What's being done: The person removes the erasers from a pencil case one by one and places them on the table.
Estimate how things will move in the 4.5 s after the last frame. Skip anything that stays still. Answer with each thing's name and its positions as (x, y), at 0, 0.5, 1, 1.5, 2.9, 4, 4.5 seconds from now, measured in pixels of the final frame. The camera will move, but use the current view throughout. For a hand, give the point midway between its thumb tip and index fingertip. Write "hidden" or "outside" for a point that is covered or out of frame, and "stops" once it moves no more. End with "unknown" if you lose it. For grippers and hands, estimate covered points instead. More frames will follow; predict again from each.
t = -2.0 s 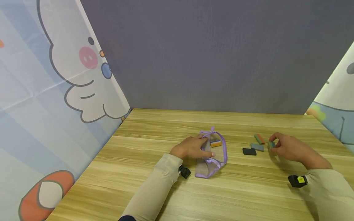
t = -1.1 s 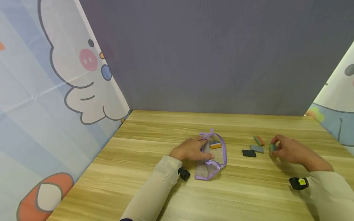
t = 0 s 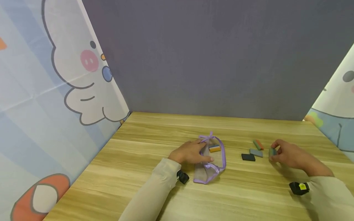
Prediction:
right hand: (276, 156) (276, 156) (276, 155) (276, 155) (259, 147) (239, 146) (233, 147)

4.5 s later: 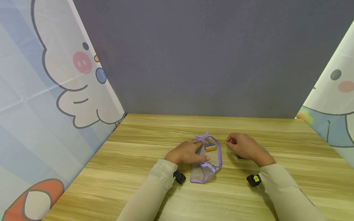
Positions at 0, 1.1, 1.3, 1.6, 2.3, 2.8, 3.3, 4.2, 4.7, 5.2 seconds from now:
right hand: (228, 146) (218, 146) (217, 146) (216, 146) (214, 147) (211, 148) (211, 149) (209, 152) stops

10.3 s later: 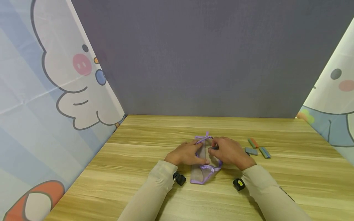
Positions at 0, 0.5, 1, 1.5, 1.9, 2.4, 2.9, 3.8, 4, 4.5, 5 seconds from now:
yellow-orange and gray eraser: (215, 148) (216, 147) (217, 148) (221, 149) (224, 150) (233, 151) (240, 155) hidden hidden hidden hidden
right hand: (212, 152) (212, 151) (213, 151) (217, 153) (220, 154) (229, 155) (239, 160) (255, 158) (259, 161) (266, 164) (267, 164)

